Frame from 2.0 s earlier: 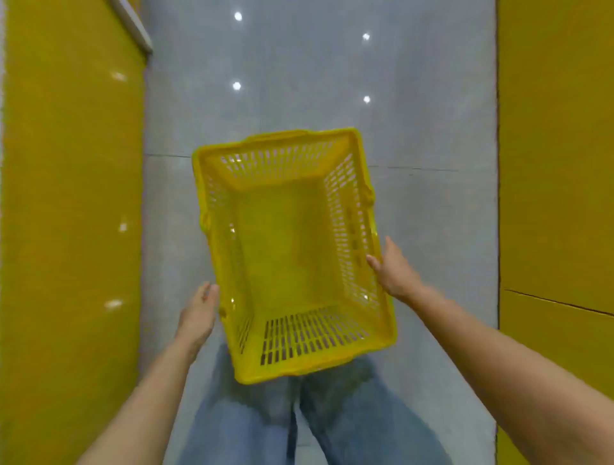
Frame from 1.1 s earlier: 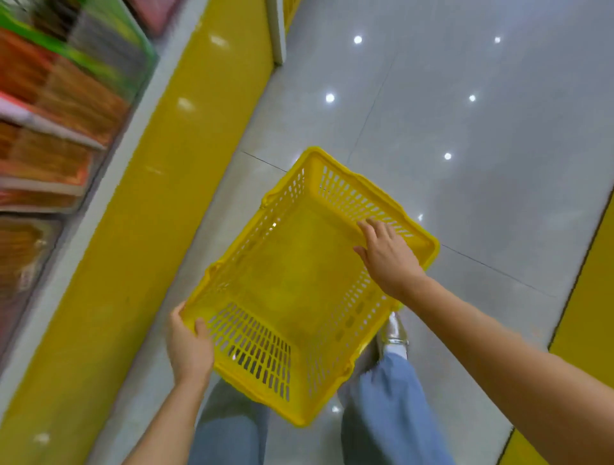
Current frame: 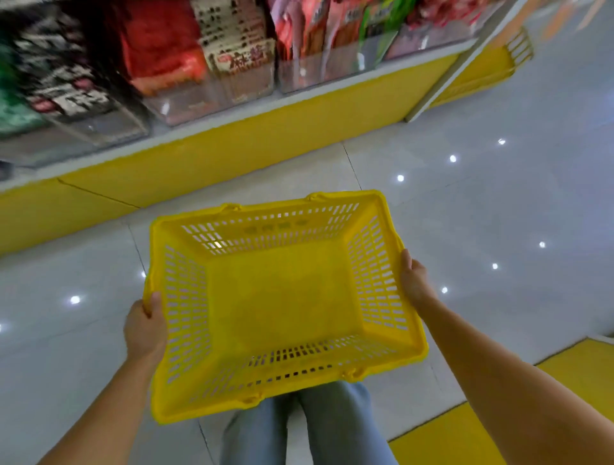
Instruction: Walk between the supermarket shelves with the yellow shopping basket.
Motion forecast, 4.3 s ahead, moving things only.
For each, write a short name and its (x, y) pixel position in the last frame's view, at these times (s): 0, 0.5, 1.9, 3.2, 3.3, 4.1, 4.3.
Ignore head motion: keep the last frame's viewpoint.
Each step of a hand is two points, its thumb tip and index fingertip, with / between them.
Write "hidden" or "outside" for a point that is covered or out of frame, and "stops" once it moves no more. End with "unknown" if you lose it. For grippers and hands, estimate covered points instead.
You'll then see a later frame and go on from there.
yellow shopping basket: (285, 301) (139, 379) hidden hidden hidden hidden hidden
left hand: (152, 291)/(157, 309) outside unknown
right hand: (403, 251)/(397, 265) (298, 178)/(308, 191) unknown

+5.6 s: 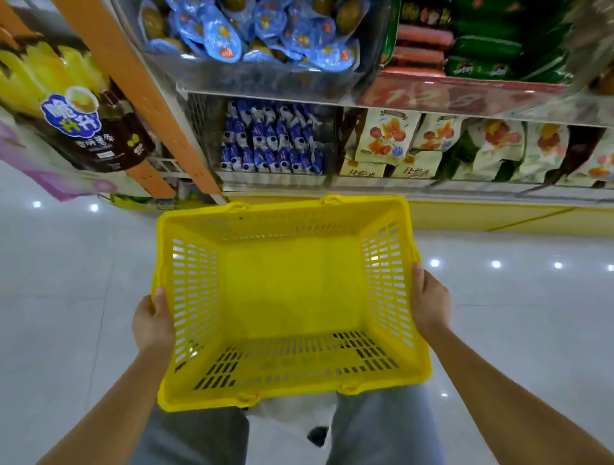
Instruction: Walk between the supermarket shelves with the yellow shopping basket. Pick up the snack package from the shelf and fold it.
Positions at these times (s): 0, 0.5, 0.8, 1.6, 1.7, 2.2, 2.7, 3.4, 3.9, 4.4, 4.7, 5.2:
yellow shopping basket: (291, 297) (282, 272) (286, 274) (273, 263) (273, 264) (274, 275) (271, 265) stops
blue and white cookie packet: hidden hidden hidden hidden hidden hidden hidden (226, 141) (223, 146) (252, 235) (255, 233) (256, 237)
left hand: (154, 289)/(165, 303) (171, 246)/(176, 258) (169, 249)/(180, 262) (193, 250)/(199, 256) (194, 251)/(199, 257) (197, 254)/(199, 261) (209, 225)/(205, 213) (235, 190)/(234, 169) (235, 205)/(242, 188) (254, 230)/(256, 223) (258, 231)/(256, 218) (253, 222)/(255, 229)
right hand: (418, 264)/(410, 283) (396, 245)/(391, 259) (404, 260)/(395, 273) (359, 251)/(357, 259) (355, 251)/(354, 261) (350, 253)/(351, 263) (320, 232)/(326, 219) (219, 142)/(222, 136) (229, 129)/(227, 136) (260, 218)/(256, 222) (261, 222)/(260, 226) (260, 224)/(257, 226)

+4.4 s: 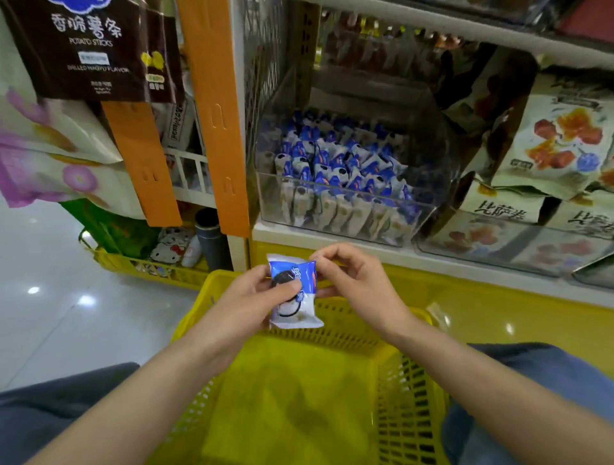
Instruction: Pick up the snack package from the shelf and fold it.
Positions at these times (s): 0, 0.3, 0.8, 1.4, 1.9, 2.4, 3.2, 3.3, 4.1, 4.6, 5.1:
blue and white cookie packet: (294, 291) (297, 293) (298, 301) (312, 258) (303, 290) (301, 309) (297, 261) (295, 261) (316, 275) (309, 283) (318, 274)
left hand: (300, 281)/(304, 272) (304, 288)/(304, 266) (298, 271)/(299, 284) (302, 273)/(302, 269) (287, 260)/(296, 269) (299, 273)/(302, 282) (292, 257)/(305, 257) (284, 260)/(297, 253) (303, 278)/(310, 258) (292, 273)/(301, 271) (301, 274)/(313, 259)
right hand: (315, 260)/(310, 262) (313, 273)/(308, 282) (308, 278)/(305, 277) (330, 261)/(331, 255) (298, 316)/(298, 277) (303, 280)/(307, 285) (304, 291)/(301, 285) (309, 274)/(307, 266) (313, 275)/(321, 267) (299, 288)/(316, 272) (312, 275)/(320, 257)

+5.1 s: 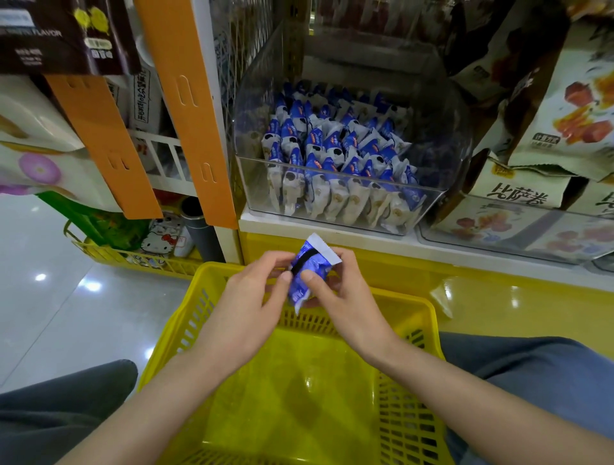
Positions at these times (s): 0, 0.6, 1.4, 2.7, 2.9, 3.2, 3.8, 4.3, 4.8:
blue and white cookie packet: (310, 269) (299, 270) (219, 218) (258, 232) (271, 247) (293, 137) (270, 150) (266, 165) (262, 179)
blue and white cookie packet: (275, 177) (275, 177) (268, 162) (271, 277) (263, 290) (253, 245) (227, 227) (234, 229) (289, 292)
left hand: (290, 271)/(303, 253) (288, 268)/(307, 264) (211, 211)/(219, 207) (255, 251)/(271, 232) (273, 261)/(282, 250) (253, 235)/(253, 218) (215, 207)/(212, 196) (225, 210)/(218, 200) (295, 279)/(279, 257)
right hand: (303, 271)/(312, 251) (315, 243)/(306, 237) (258, 137)/(284, 152) (294, 209)/(276, 202) (277, 227)/(273, 229) (303, 118)/(311, 135) (258, 146)/(270, 144) (263, 119)/(257, 116) (283, 254)/(281, 263)

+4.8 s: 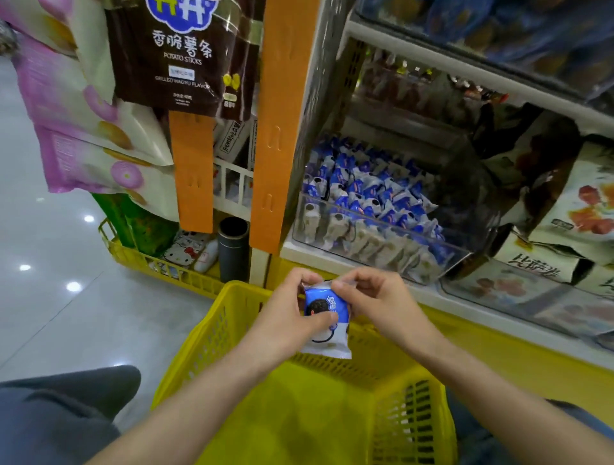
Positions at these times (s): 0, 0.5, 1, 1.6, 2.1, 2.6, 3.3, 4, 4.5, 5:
blue and white cookie packet: (326, 319) (332, 340) (335, 294) (328, 341) (329, 334) (335, 287) (334, 293) (338, 304) (338, 308) (340, 314)
left hand: (336, 308)/(327, 286) (329, 298)/(327, 310) (316, 285)/(322, 283) (326, 302)/(331, 311) (329, 295)/(327, 310) (312, 274)/(335, 297) (338, 301)/(332, 278) (330, 301)/(333, 280) (319, 322)/(323, 301) (330, 307)/(334, 288)
right hand: (329, 284)/(328, 291) (330, 309)/(333, 310) (351, 294)/(343, 298) (328, 306)/(329, 304) (333, 310)/(338, 310) (350, 297)/(349, 295) (348, 289)/(334, 290) (336, 295)/(341, 298) (326, 306)/(339, 299) (327, 313)/(341, 304)

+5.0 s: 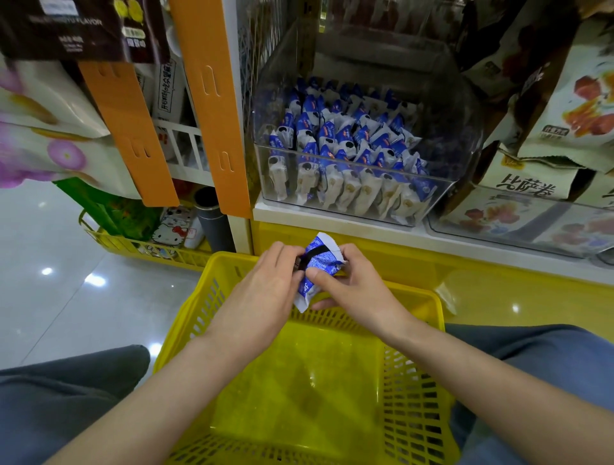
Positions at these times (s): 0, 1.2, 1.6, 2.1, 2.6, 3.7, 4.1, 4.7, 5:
blue and white cookie packet: (318, 268) (330, 293) (298, 255) (294, 237) (237, 164) (309, 212) (325, 235) (314, 96) (297, 144)
blue and white cookie packet: (307, 175) (307, 175) (307, 175) (307, 175) (307, 175) (345, 226) (332, 260) (270, 181) (236, 177)
left hand: (304, 263)/(309, 243) (320, 279)/(309, 272) (273, 242)/(298, 242) (294, 233)/(302, 211) (224, 145)/(234, 142) (294, 196)/(308, 203) (322, 211)/(338, 230) (236, 162)/(267, 175) (198, 157)/(221, 166)
right hand: (304, 270)/(318, 258) (322, 284)/(319, 273) (303, 258)/(299, 231) (308, 203)/(301, 224) (309, 114)/(308, 113) (344, 191)/(344, 192) (336, 206)/(323, 220) (332, 73)/(329, 96) (300, 120)/(306, 121)

